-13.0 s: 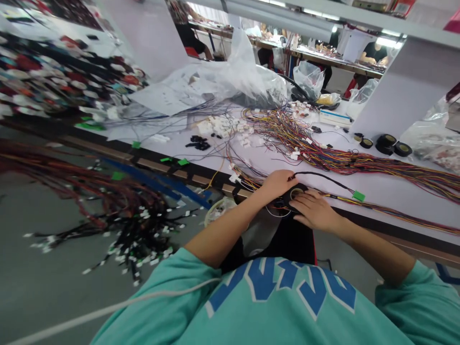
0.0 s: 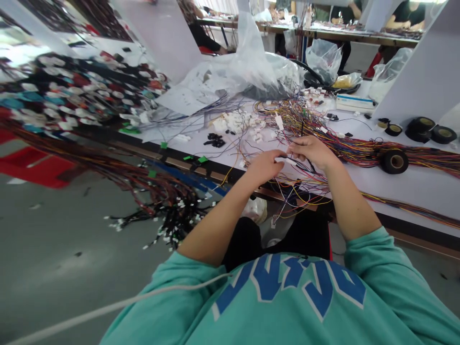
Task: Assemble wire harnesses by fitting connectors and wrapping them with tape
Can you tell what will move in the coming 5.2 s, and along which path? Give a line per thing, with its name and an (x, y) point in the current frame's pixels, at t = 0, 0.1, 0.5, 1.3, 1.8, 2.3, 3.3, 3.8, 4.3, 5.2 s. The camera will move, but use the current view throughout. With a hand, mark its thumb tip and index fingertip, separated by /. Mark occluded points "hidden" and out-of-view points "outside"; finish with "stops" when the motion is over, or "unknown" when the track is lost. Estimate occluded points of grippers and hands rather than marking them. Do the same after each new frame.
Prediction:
left hand: (281, 164)/(287, 157) (283, 159)/(287, 158) (285, 155)/(287, 148) (295, 161)/(286, 160) (287, 158)/(285, 161) (278, 146)/(275, 141) (268, 163)/(271, 160) (294, 166)/(297, 173) (297, 164)/(295, 169) (294, 163)/(295, 167)
right hand: (286, 147)/(288, 154) (289, 146)/(291, 151) (286, 151)/(289, 158) (282, 149)/(286, 153) (286, 153)/(285, 153) (283, 161)/(274, 156) (295, 140)/(296, 138) (294, 137)/(296, 135) (294, 143)/(295, 140) (296, 167)/(283, 154)

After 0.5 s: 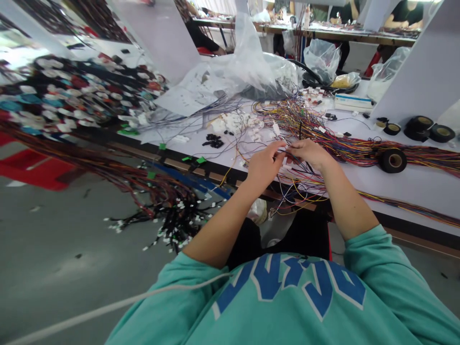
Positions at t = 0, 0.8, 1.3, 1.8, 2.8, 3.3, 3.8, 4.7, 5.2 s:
left hand: (283, 155)/(285, 148) (293, 161)/(284, 160) (286, 158)/(283, 161) (276, 147)/(273, 141) (266, 163)/(269, 160) (293, 166)/(295, 173) (295, 164)/(293, 169) (292, 163)/(294, 167) (288, 161)/(287, 169)
right hand: (285, 151)/(287, 158) (280, 149)/(285, 153) (285, 153)/(284, 153) (282, 161)/(272, 156) (293, 140)/(294, 138) (292, 137)/(294, 135) (292, 143)/(293, 140) (294, 167)/(281, 154) (303, 153)/(295, 146)

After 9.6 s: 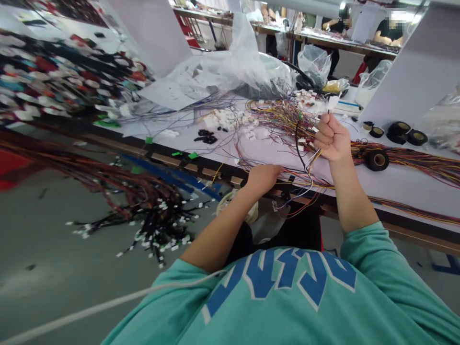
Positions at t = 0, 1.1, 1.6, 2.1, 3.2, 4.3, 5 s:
multicolored wire harness with green connector: (308, 180) (296, 175) (283, 172) (283, 172) (301, 172) (302, 173) (303, 175)
left hand: (280, 172)/(280, 171) (274, 122)/(276, 125) (253, 136)/(252, 136) (249, 148)/(251, 144) (303, 138)/(301, 143) (309, 146)/(301, 150) (307, 144)/(303, 147)
right hand: (326, 110)/(315, 119) (266, 133)/(272, 143) (254, 141)/(256, 148) (256, 153)/(254, 156) (290, 127)/(292, 132) (303, 130)/(303, 133) (370, 167)/(374, 160)

